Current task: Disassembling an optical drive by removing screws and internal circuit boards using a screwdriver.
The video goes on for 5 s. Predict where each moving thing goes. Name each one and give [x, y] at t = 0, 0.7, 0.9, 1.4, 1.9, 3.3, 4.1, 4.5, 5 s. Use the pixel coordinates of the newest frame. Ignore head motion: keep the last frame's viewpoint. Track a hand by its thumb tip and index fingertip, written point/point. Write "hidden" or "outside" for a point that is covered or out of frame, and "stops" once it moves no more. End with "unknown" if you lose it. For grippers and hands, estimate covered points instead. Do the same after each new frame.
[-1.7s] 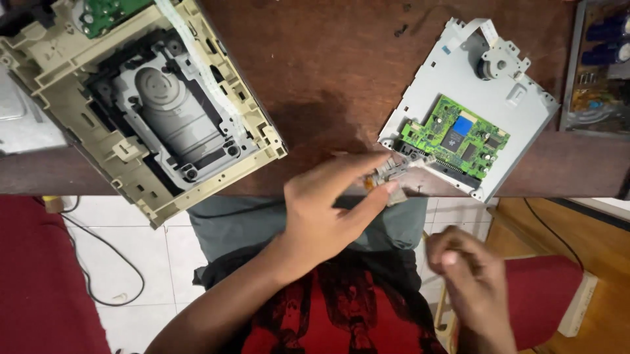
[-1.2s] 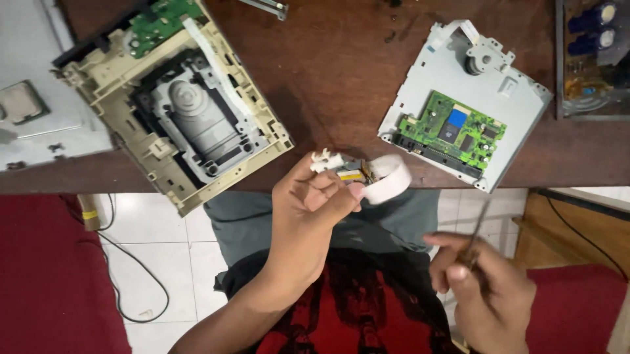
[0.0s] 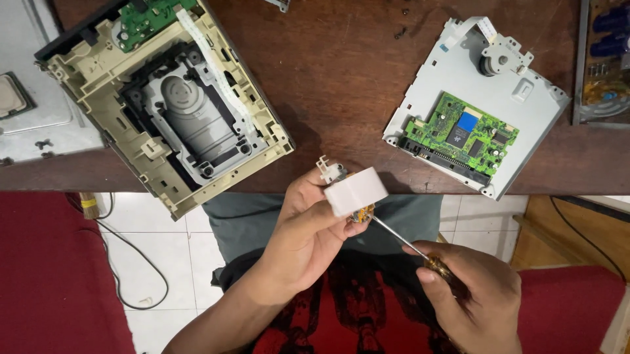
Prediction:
optical laser pickup with white ribbon cable: [352, 197] [358, 214] [358, 216] [361, 216] [359, 213] [363, 203] [356, 181] [358, 196] [353, 194]
screwdriver with amber handle: [429, 260] [455, 280] [442, 272] [445, 268] [455, 274] [439, 252] [456, 254] [431, 238] [422, 243]
left hand: [346, 204]/[346, 184] [358, 219]/[368, 196] [360, 213]/[371, 198] [360, 216]/[370, 199] [372, 232]/[375, 199] [379, 215]/[372, 180] [362, 184]/[366, 168] [373, 195]/[370, 178] [369, 190]/[363, 178]
right hand: [422, 269]/[410, 249] [448, 288]/[437, 268] [436, 284]/[428, 261] [440, 280]/[433, 256] [451, 281]/[438, 265] [433, 262]/[430, 239] [453, 265]/[441, 251] [428, 249]/[421, 240] [453, 253]/[442, 242]

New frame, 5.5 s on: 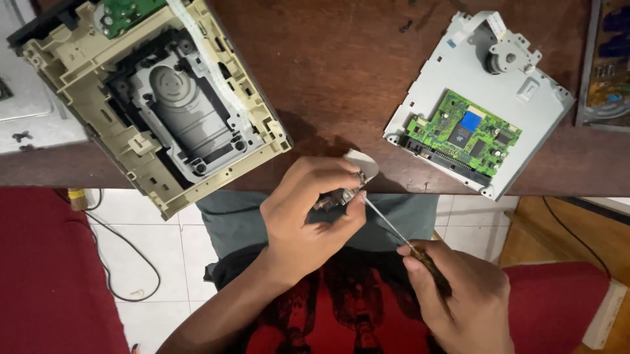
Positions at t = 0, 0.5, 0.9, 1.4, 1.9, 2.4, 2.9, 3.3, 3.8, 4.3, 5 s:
optical laser pickup with white ribbon cable: [346, 193] [355, 185] [353, 190] [349, 194] [349, 193] [347, 193] [349, 192] [348, 193] [347, 193] [346, 193] [358, 171]
screwdriver with amber handle: [413, 250] [412, 247] [412, 243] [411, 242] [411, 241] [411, 239] [410, 238] [410, 238] [409, 237] [410, 237] [408, 233]
right hand: [413, 260]/[403, 252] [412, 258]/[403, 252] [415, 255]/[401, 253] [413, 253]/[402, 252] [413, 253]/[400, 250] [412, 251]/[400, 250] [411, 250]/[401, 249] [411, 250]/[399, 249] [410, 249]/[398, 251] [411, 250]/[398, 251] [421, 236]/[393, 255]

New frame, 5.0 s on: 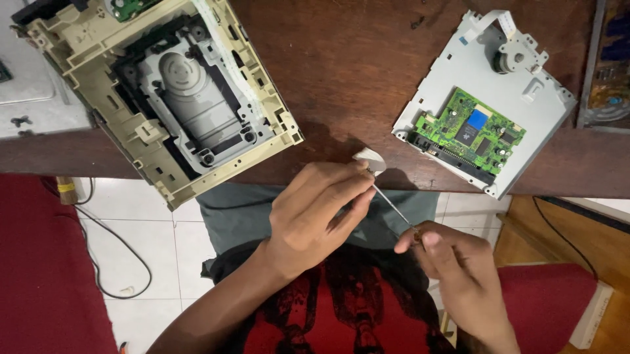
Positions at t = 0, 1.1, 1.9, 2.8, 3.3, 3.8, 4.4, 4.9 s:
optical laser pickup with white ribbon cable: [368, 165] [381, 194] [377, 191] [376, 183] [375, 172] stops
screwdriver with amber handle: [413, 229] [435, 272] [424, 264] [410, 251] [419, 244] [430, 237] [430, 229] [435, 229]
left hand: [374, 185]/[370, 181] [389, 211]/[365, 160] [389, 203]/[378, 177] [375, 192]/[373, 171] [373, 178]/[373, 160] stops
right hand: [427, 233]/[397, 252] [436, 283]/[413, 273] [424, 274]/[404, 270] [414, 258]/[417, 295] [416, 235]/[417, 233] [442, 239]/[441, 225] [433, 232]/[438, 223] [436, 228]/[449, 225]

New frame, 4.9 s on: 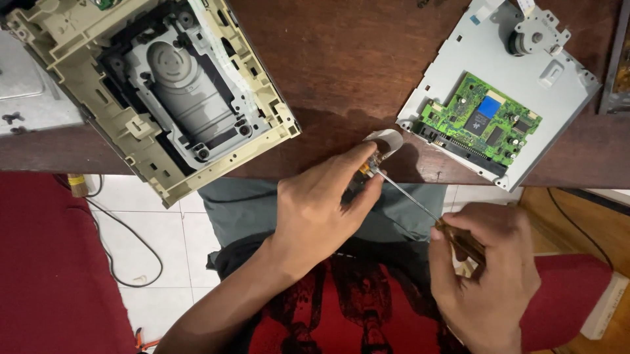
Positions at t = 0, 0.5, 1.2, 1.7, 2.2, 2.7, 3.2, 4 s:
optical laser pickup with white ribbon cable: [373, 161] [374, 161] [375, 159] [376, 159] [377, 160] [386, 159] [391, 161] [392, 159]
screwdriver with amber handle: [439, 223] [438, 220] [438, 217] [438, 217] [439, 219] [462, 240] [419, 237] [426, 234]
left hand: [377, 170]/[372, 150] [378, 167]/[374, 149] [383, 172]/[373, 141] [376, 171]/[374, 144] [375, 170]/[375, 142] [367, 172]/[384, 148] [379, 168]/[391, 152] [379, 164]/[389, 146]
right hand: [440, 222]/[454, 220] [456, 227]/[462, 214] [443, 227]/[454, 215] [444, 217]/[437, 214] [443, 219]/[437, 216] [460, 256]/[461, 234] [419, 252]/[418, 228] [425, 248]/[420, 222]

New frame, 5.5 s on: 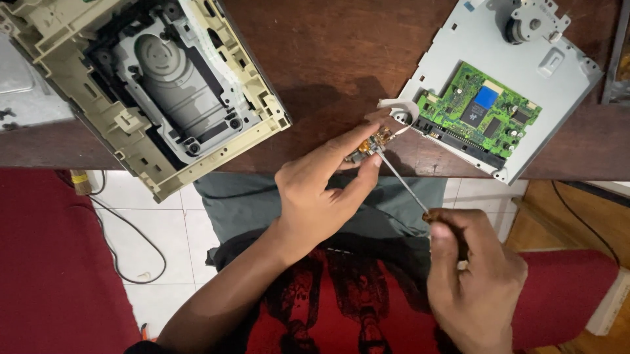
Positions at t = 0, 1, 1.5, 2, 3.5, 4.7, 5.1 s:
optical laser pickup with white ribbon cable: [375, 143] [373, 142] [373, 143] [374, 141] [369, 137] [393, 183] [314, 243]
screwdriver with amber handle: [427, 212] [427, 211] [431, 206] [428, 211] [427, 205] [404, 253] [508, 249]
left hand: [376, 153]/[374, 129] [375, 153]/[372, 124] [377, 152]/[373, 125] [377, 153]/[373, 126] [373, 151]/[367, 123] [376, 190]/[382, 178] [313, 258]/[319, 203]
right hand: [441, 229]/[437, 220] [445, 221]/[424, 220] [446, 219]/[443, 217] [439, 224]/[418, 209] [427, 224]/[450, 211] [406, 235]/[409, 281] [523, 245]/[480, 274]

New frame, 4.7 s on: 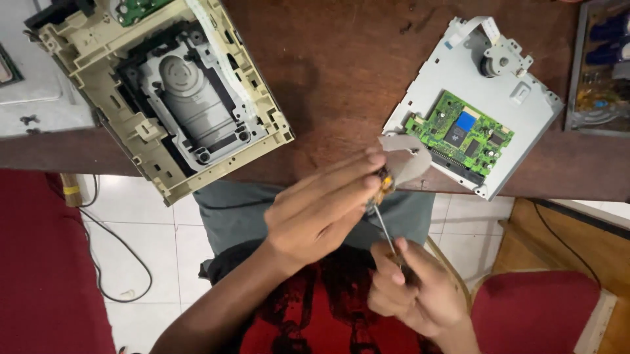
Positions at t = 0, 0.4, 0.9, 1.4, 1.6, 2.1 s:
optical laser pickup with white ribbon cable: [386, 181] [320, 225] [260, 183] [282, 8] [291, 12] [275, 10]
screwdriver with amber handle: [395, 254] [486, 249] [433, 224] [432, 159] [409, 146] [400, 162]
left hand: [370, 190]/[376, 177] [318, 241]/[323, 195] [270, 201]/[263, 154] [279, 27]/[271, 17] [292, 42]/[280, 30] [264, 125]/[240, 80]
right hand: [397, 237]/[399, 280] [498, 244]/[463, 273] [421, 224]/[414, 250] [422, 164]/[414, 191] [401, 155]/[397, 179] [396, 171]/[392, 186]

